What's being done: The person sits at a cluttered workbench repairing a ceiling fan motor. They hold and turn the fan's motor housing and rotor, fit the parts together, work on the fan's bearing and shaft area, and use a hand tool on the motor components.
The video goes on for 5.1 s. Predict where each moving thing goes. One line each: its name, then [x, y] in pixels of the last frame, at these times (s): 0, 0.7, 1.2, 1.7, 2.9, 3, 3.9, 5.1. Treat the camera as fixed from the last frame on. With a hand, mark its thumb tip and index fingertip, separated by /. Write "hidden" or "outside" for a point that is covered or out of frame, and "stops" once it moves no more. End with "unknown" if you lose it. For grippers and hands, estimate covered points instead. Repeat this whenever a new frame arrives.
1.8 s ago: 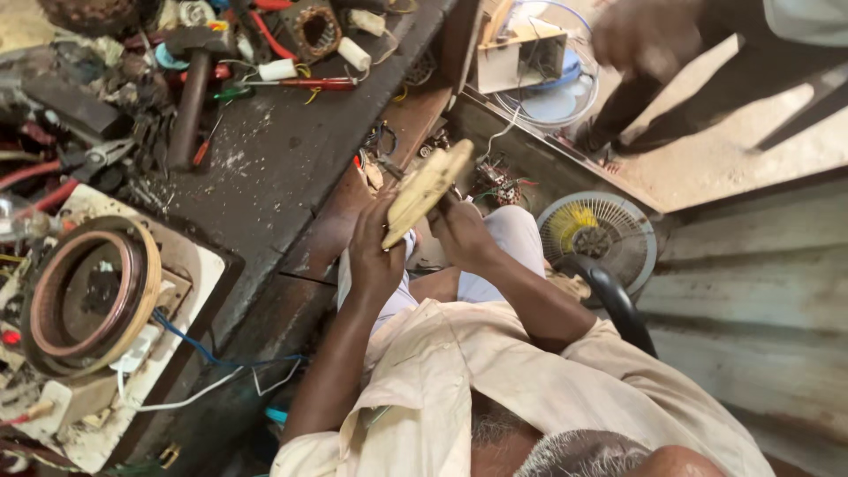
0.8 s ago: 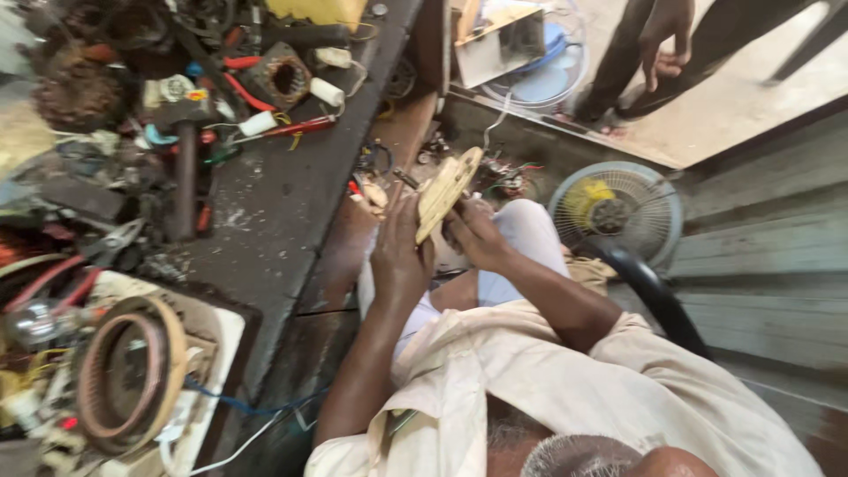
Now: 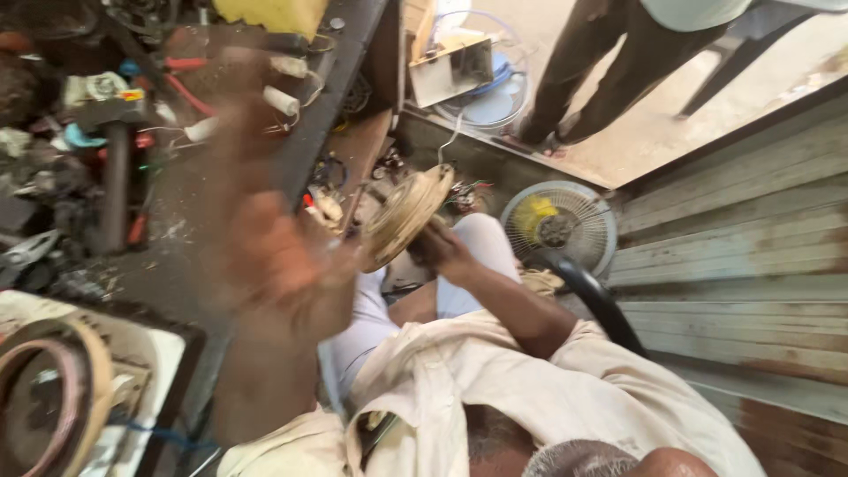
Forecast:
cream fan motor cover with shaft: [404, 217] [429, 179] [356, 215] [423, 157] [397, 187] [397, 192] [339, 202] [258, 207]
left hand: [364, 217]/[287, 86] [448, 239]/[418, 168] [433, 194]/[432, 179] [308, 263]/[270, 233] [373, 226]/[343, 195] [367, 230]/[349, 198] [325, 247]/[300, 226] [233, 217]/[232, 202]
right hand: [417, 237]/[408, 231] [422, 206]/[410, 215] [404, 227]/[394, 214] [431, 173]/[426, 179] [410, 198]/[393, 213] [407, 203]/[393, 212] [346, 232]/[353, 223] [269, 177]/[275, 173]

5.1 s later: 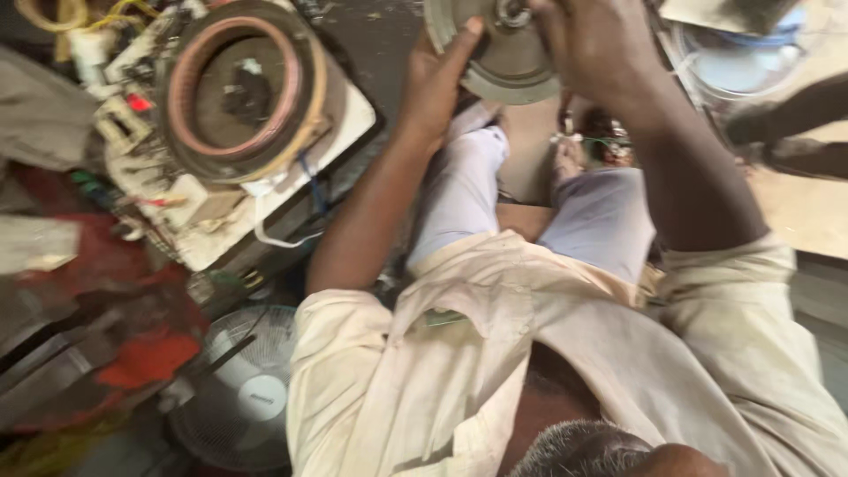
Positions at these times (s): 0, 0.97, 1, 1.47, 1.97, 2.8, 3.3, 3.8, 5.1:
cream fan motor cover with shaft: [501, 33] [487, 21] [494, 21] [500, 20] [481, 57] [623, 233] [558, 227] [509, 254] outside
left hand: [474, 28]/[474, 6] [432, 36]/[447, 25] [433, 33]/[448, 26] [430, 42]/[448, 23] [433, 95]/[447, 66] [585, 242]/[578, 195] [526, 250]/[519, 219] [477, 294]/[462, 254] outside
right hand: [544, 7]/[548, 6] [557, 21]/outside [573, 21]/outside [591, 158]/[605, 136] [583, 233]/[608, 205] [715, 279]/[747, 252] unknown

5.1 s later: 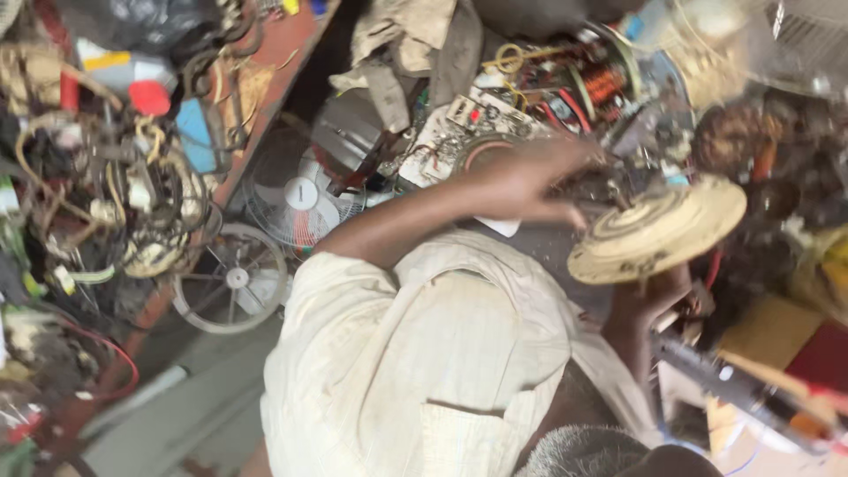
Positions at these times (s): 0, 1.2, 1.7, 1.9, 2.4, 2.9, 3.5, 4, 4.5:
cream fan motor cover with shaft: [657, 231] [616, 271] [615, 206] [580, 181] [503, 114] [454, 123] [400, 145] [352, 163] [345, 166]
left hand: [575, 223]/[598, 149] outside [479, 203]/[482, 162] [338, 186]/[330, 175] [365, 181]/[341, 162] [355, 204]/[358, 206] [336, 178]/[356, 178] [342, 187]/[361, 187] [345, 186]/[345, 185]
right hand: [652, 251]/[667, 229] [592, 279]/[614, 261] [629, 196]/[626, 170] [593, 160]/[586, 138] [509, 106]/[501, 92] [459, 127]/[455, 118] [413, 140]/[406, 129] [354, 152]/[354, 145] [345, 162]/[344, 148]

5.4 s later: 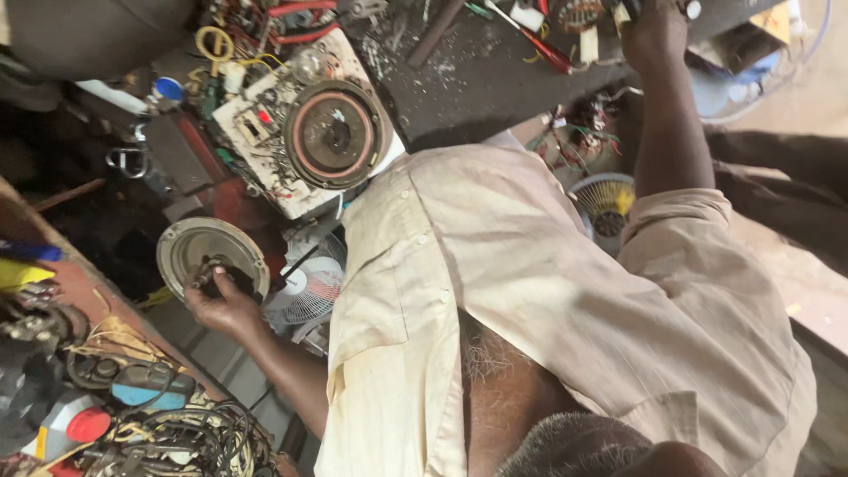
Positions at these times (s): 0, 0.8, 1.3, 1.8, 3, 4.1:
cream fan motor cover with shaft: [212, 262] [237, 221] [242, 205] [255, 191] [233, 238] [200, 267]
black cylindrical hand tool: hidden outside [284, 135] [228, 194] [257, 230] hidden
left hand: [220, 269]/[196, 268] [246, 227]/[229, 232] [244, 206]/[228, 212] [242, 190]/[231, 200] [250, 244]/[230, 249] [204, 268]/[192, 270]

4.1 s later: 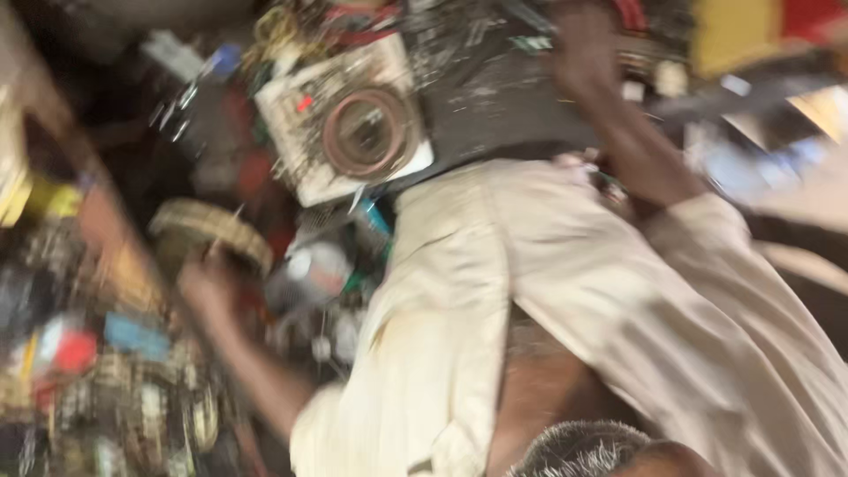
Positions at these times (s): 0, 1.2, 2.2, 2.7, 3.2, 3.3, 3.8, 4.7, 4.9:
cream fan motor cover with shaft: [212, 238] [544, 40] [672, 96] [710, 109] [738, 130] [743, 133] [729, 152] [732, 198] [733, 208]
left hand: [215, 240]/[205, 240] [519, 80]/[531, 56] [670, 94]/[690, 100] outside outside outside [673, 176]/[668, 184] [662, 203]/[692, 193] [660, 207]/[688, 201]
right hand: [555, 49]/[565, 12] [544, 120]/[578, 55] [688, 140]/[749, 104] [752, 136]/[784, 122] [755, 161]/[800, 154] [769, 171]/[796, 160] [733, 211]/[783, 200] [696, 236]/[762, 229] [697, 238]/[764, 235]

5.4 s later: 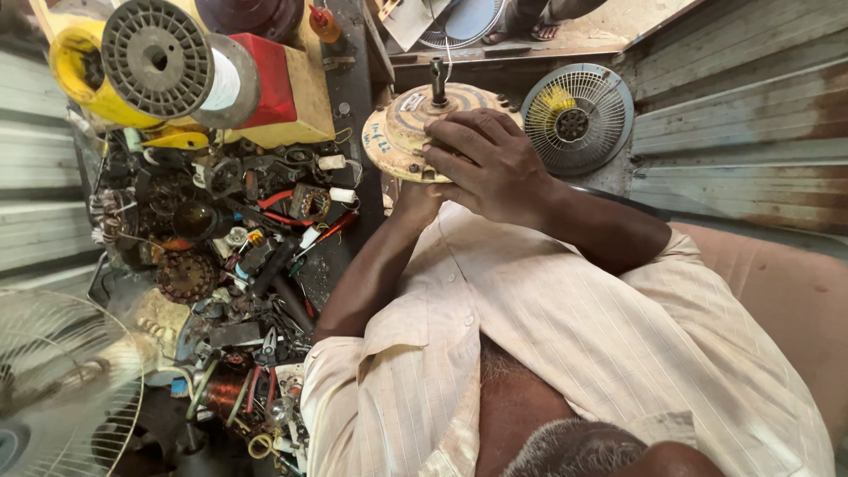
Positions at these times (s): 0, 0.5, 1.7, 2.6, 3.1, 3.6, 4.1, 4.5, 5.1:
cream fan motor cover with shaft: [440, 130] [414, 141] [418, 138] [402, 121] [388, 116] [386, 99] [356, 131] [348, 145] [370, 145]
left hand: [457, 166]/[453, 139] [431, 154]/[426, 128] [427, 173]/[432, 158] [431, 155]/[427, 132] [406, 146]/[396, 118] [402, 135]/[405, 123] [383, 166]/[375, 145] [367, 166]/[346, 143] [410, 151]/[400, 124]
right hand: [428, 192]/[425, 148] [496, 169]/[504, 103] [479, 171]/[472, 134] [432, 174]/[429, 138] [467, 106]/[466, 90] [470, 110]/[466, 79] [441, 93]/[427, 61] [497, 17]/outside [385, 172]/[356, 133]

